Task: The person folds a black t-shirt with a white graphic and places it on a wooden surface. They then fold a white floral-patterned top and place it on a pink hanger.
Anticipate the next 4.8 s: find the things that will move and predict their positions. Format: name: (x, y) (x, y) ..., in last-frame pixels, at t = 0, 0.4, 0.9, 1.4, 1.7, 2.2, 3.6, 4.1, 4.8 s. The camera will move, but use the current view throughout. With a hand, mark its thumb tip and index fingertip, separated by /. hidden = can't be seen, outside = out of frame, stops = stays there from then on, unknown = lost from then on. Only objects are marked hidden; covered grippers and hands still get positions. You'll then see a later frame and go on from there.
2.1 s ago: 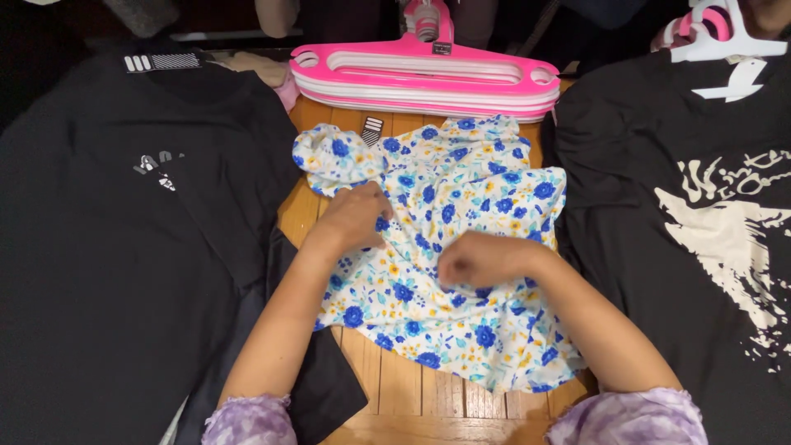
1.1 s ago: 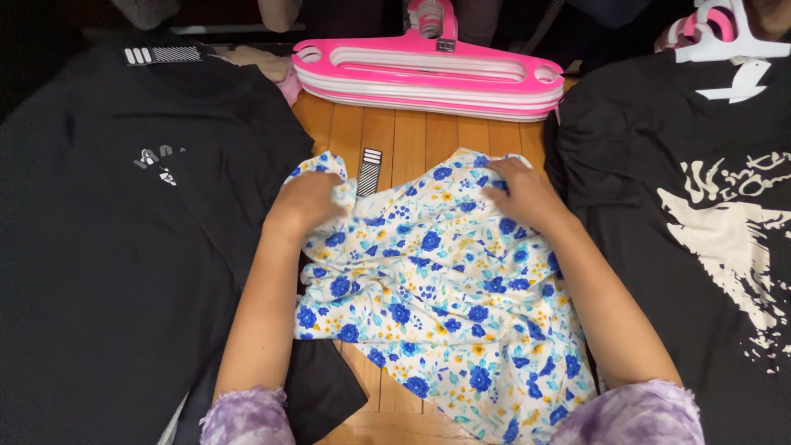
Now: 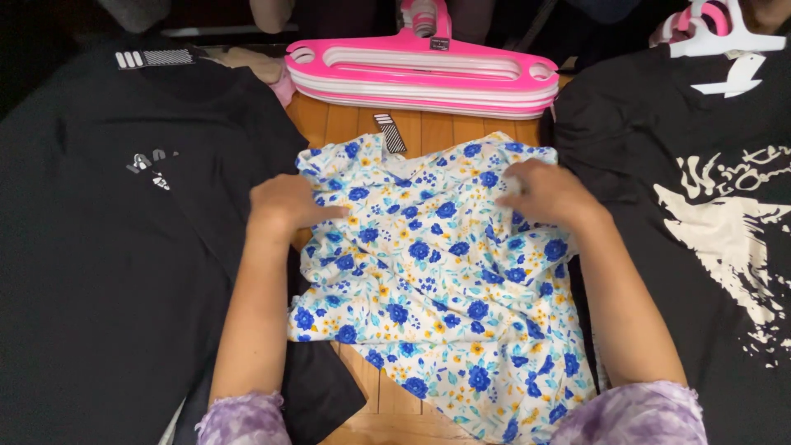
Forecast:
white floral top: (439, 272) (437, 259) (424, 246) (410, 223) (413, 220) (422, 216) (433, 292) stops
left hand: (345, 213)/(307, 203) (344, 149)/(331, 152) (306, 194)/(285, 185) (268, 135)/(262, 132) (302, 195)/(274, 161) (337, 199)/(320, 181) (347, 214)/(328, 214) (353, 187)/(349, 169) (339, 213)/(340, 200)
right hand: (503, 201)/(505, 176) (505, 185)/(498, 182) (514, 197)/(526, 175) (545, 158)/(548, 140) (495, 213)/(497, 200) (484, 219)/(483, 218) (488, 239)/(495, 236) (489, 191)/(494, 172) (499, 221)/(501, 212)

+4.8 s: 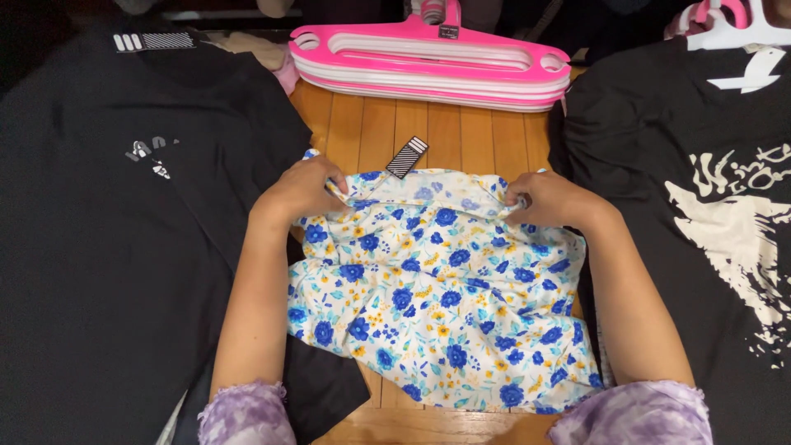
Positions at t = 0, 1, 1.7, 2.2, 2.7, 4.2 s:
white floral top: (435, 290) (431, 291) (416, 248) (406, 229) (411, 246) (419, 193)
left hand: (343, 206)/(344, 192) (443, 219)/(448, 209) (368, 155)/(365, 143) (341, 156)/(334, 131) (373, 197)/(325, 201) (354, 222)/(330, 215)
right hand: (506, 217)/(508, 207) (483, 187)/(469, 162) (497, 183)/(498, 161) (517, 165)/(527, 118) (466, 206)/(490, 185) (489, 232)/(506, 232)

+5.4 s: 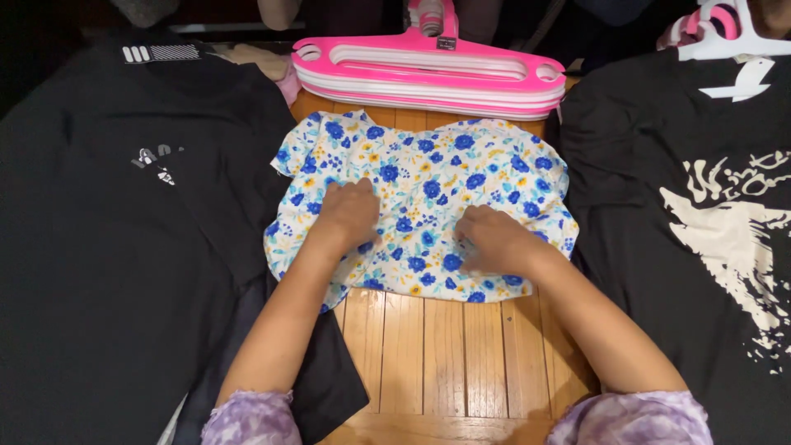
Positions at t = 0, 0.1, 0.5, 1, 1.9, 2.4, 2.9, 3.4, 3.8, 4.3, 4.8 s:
white floral top: (420, 208) (421, 207) (428, 254) (431, 291) (433, 265) (431, 282) (428, 283) (432, 282) (430, 281) (429, 275) (427, 274)
left hand: (373, 241)/(373, 218) (371, 229)/(369, 219) (388, 234)/(389, 236) (389, 194)/(379, 157) (371, 215)/(367, 174) (390, 199)/(382, 185) (392, 186)/(378, 166) (392, 178)/(377, 160) (390, 177)/(374, 158) (390, 196)/(371, 155) (384, 189)/(365, 156)
right hand: (465, 274)/(464, 245) (461, 262)/(465, 254) (480, 252)/(468, 246) (459, 210)/(465, 175) (474, 235)/(467, 193) (480, 180)/(476, 161) (464, 163)/(475, 149) (492, 153)/(491, 144) (475, 179)/(474, 164) (467, 194)/(481, 155) (451, 218)/(463, 159)

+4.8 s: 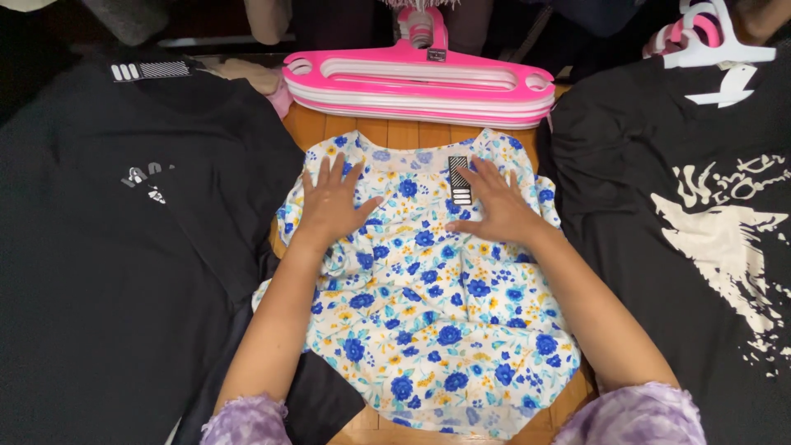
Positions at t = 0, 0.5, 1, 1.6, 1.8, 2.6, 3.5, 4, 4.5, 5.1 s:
white floral top: (423, 284) (431, 281) (422, 269) (414, 209) (413, 208) (417, 205) (416, 214) (420, 210) (420, 203) (426, 236)
left hand: (379, 200)/(359, 167) (326, 214)/(334, 208) (346, 237)/(339, 202) (376, 220)/(361, 194) (371, 231)/(362, 195) (441, 276)/(434, 260) (331, 182)/(350, 152) (415, 242)/(430, 220) (278, 178)/(284, 167) (303, 247)/(293, 204)
right hand: (446, 228)/(457, 169) (506, 220)/(500, 224) (477, 286)/(476, 261) (474, 236)/(473, 212) (508, 237)/(496, 221) (471, 263)/(471, 260) (427, 276)/(438, 229) (407, 266)/(439, 204) (573, 165)/(554, 149) (536, 221)/(533, 225)

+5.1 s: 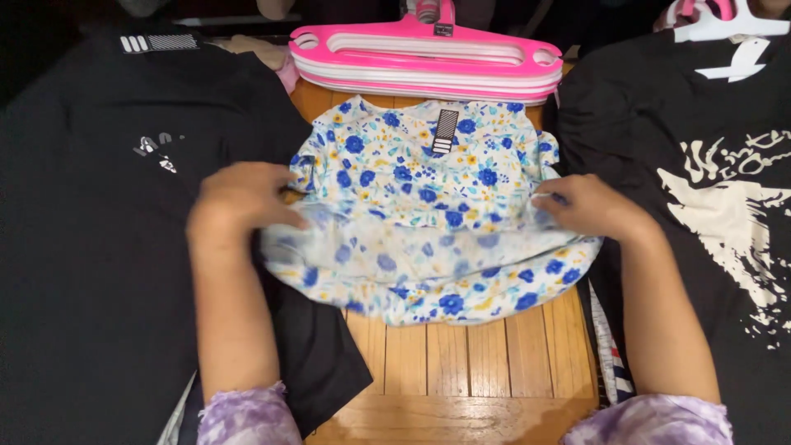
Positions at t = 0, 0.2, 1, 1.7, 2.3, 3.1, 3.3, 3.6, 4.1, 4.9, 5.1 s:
white floral top: (430, 213) (430, 218) (425, 218) (425, 214) (428, 216) (423, 221) (426, 230) (434, 240) (435, 250) (429, 232) (430, 232)
left hand: (308, 223)/(297, 182) (441, 246)/(426, 174) (445, 222)/(452, 191) (364, 158)/(369, 157) (325, 211)/(320, 191) (373, 179)/(383, 154) (382, 201)/(390, 182) (419, 223)/(436, 203) (407, 249)/(390, 233) (365, 178)/(365, 157) (368, 177)/(367, 156)
right hand: (540, 198)/(538, 202) (530, 177)/(527, 184) (468, 219)/(452, 168) (516, 162)/(508, 138) (509, 195)/(497, 171) (520, 181)/(523, 159) (498, 222)/(495, 178) (446, 232)/(440, 196) (476, 248)/(474, 217) (480, 126)/(481, 99) (470, 93)/(464, 66)

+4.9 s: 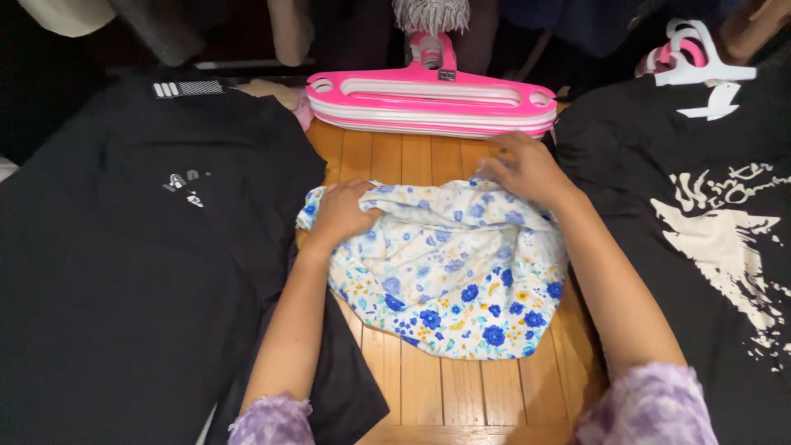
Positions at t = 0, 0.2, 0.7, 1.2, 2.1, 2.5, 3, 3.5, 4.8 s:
white floral top: (439, 262) (439, 263) (440, 264) (444, 269) (445, 256) (441, 237) (431, 206) (430, 209) (425, 231)
pink plastic hanger: (431, 90) (431, 91) (433, 112) (419, 220) (432, 277) (471, 227) (490, 204) (491, 208) (416, 202)
left hand: (377, 211)/(376, 191) (380, 210)/(378, 191) (383, 208)/(379, 188) (380, 212)/(376, 197) (381, 198)/(392, 184) (355, 191)/(368, 168) (310, 176)/(323, 163) (361, 229)/(397, 222) (364, 193)/(347, 195)
right hand: (485, 163)/(485, 139) (473, 133)/(467, 109) (470, 132)/(465, 126) (462, 241)/(466, 220) (485, 260)/(475, 235) (520, 213)/(523, 189) (538, 203)/(543, 182) (527, 201)/(538, 185) (579, 196)/(587, 193)

